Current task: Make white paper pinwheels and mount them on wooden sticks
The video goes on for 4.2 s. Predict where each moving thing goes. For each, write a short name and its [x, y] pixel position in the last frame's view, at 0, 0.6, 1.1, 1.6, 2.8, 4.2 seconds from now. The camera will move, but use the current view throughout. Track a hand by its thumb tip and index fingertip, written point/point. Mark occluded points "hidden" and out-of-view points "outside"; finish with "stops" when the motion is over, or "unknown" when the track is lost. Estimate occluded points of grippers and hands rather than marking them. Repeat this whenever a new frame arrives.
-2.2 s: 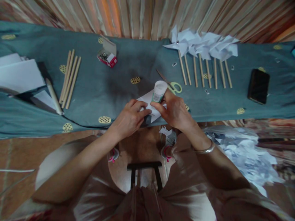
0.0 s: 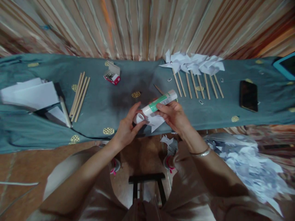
white and green glue stick: [160, 103] [154, 106] [151, 108] [132, 100] [128, 102] [128, 102]
white glue stick cap: [140, 118] [137, 118] [136, 118] [122, 111] [117, 110] [117, 110]
white paper pinwheel: [153, 120] [153, 120] [153, 120] [151, 117] [152, 114] [152, 114]
left hand: [145, 121]/[142, 103] [146, 121]/[140, 100] [145, 121]/[140, 102] [131, 111]/[130, 102] [146, 120]/[146, 122] [148, 119]/[146, 123]
right hand: [157, 103]/[155, 102] [151, 109]/[151, 104] [143, 114]/[144, 111] [154, 114]/[152, 110] [153, 122]/[152, 121] [157, 124]/[149, 119]

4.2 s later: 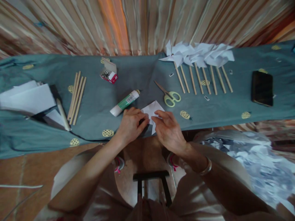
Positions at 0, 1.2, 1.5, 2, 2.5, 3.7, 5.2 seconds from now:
white paper pinwheel: [153, 114] [152, 114] [148, 116] [148, 116] [147, 118] stops
left hand: [148, 119]/[146, 123] [145, 121]/[148, 119] [142, 122]/[145, 118] [146, 130]/[148, 127] [146, 132]/[148, 130] [146, 131]/[149, 129] [142, 127]/[143, 125]
right hand: [158, 124]/[149, 119] [163, 119]/[156, 114] [157, 123]/[154, 116] [159, 130]/[149, 124] [152, 125]/[150, 128] [154, 125]/[150, 127] [161, 125]/[151, 118]

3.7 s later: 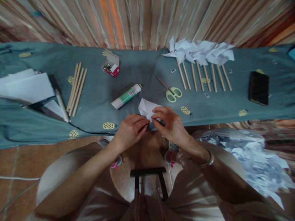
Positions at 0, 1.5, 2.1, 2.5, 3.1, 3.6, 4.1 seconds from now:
left hand: [147, 124]/[150, 123] [143, 120]/[144, 119] [148, 127]/[149, 123] [146, 125]/[147, 124] [146, 127]/[147, 126] [145, 127]/[150, 125] [147, 126]/[149, 124]
right hand: [155, 119]/[151, 121] [162, 119]/[152, 113] [154, 125]/[150, 123] [154, 125]/[149, 123] [152, 123]/[152, 125] [152, 118]/[150, 121] [152, 119]/[151, 121]

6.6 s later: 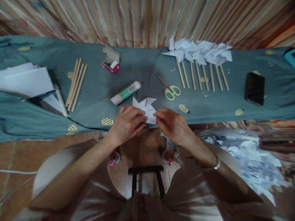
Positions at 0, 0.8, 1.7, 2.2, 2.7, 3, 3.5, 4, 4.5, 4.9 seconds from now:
white paper pinwheel: [146, 110] [145, 110] [145, 111] [144, 110] [144, 111] [144, 110] [143, 111] [141, 110] [135, 108] [129, 100]
left hand: [146, 123]/[146, 120] [142, 122]/[144, 121] [143, 123]/[146, 122] [143, 123]/[146, 121] [142, 122]/[146, 121] [142, 122]/[146, 121] [137, 122]/[140, 121] [132, 122]/[137, 122] [135, 111]/[135, 104] [130, 105]/[129, 97]
right hand: [158, 119]/[152, 117] [151, 123]/[148, 119] [148, 117]/[149, 116] [149, 117]/[148, 119] [152, 116]/[145, 115] [151, 118]/[143, 117] [147, 121]/[142, 117] [145, 116]/[141, 114] [139, 122]/[132, 110] [143, 101]/[143, 87]

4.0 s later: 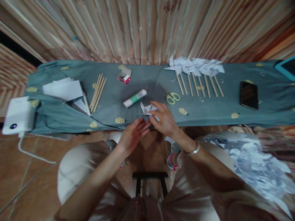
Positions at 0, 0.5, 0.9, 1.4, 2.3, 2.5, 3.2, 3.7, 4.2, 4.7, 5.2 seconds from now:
white paper pinwheel: [147, 110] [143, 108] [139, 102] [139, 101] [131, 97] [122, 93] [89, 85] [91, 85] [94, 85] [99, 83] [99, 85]
left hand: [140, 119]/[144, 120] [144, 109]/[143, 105] [140, 105]/[139, 100] [140, 102]/[138, 97] [132, 98]/[129, 92] [123, 94]/[120, 89] [93, 88]/[86, 90] [94, 88]/[88, 86] [97, 88]/[91, 86] [101, 87]/[95, 85] [103, 88]/[95, 85]
right hand: [151, 116]/[147, 115] [146, 119]/[141, 110] [149, 103]/[150, 93] [138, 101]/[145, 93] [128, 98]/[134, 93] [133, 89]/[137, 88] [124, 78]/[123, 78] [124, 76]/[124, 77] [122, 76]/[123, 76] [121, 78]/[123, 77] [126, 75]/[123, 76]

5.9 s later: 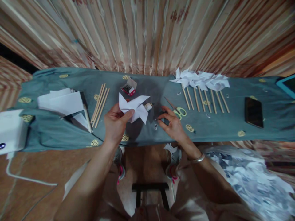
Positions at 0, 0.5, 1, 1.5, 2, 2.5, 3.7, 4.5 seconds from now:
white paper pinwheel: [134, 107] [140, 109] [149, 113] [151, 115] [151, 115] [151, 116] [152, 116] [154, 119]
left hand: [136, 110]/[129, 105] [143, 111]/[137, 103] [152, 116]/[147, 108] [155, 119]/[150, 109] [154, 120]/[150, 109] [154, 120]/[150, 110] [153, 119]/[149, 109] [155, 120]/[152, 117]
right hand: [159, 120]/[157, 120] [156, 120]/[154, 123] [153, 124]/[152, 125] [154, 123]/[153, 123] [153, 123]/[153, 123] [153, 123]/[152, 124] [158, 115]/[160, 106] [154, 121]/[155, 120]

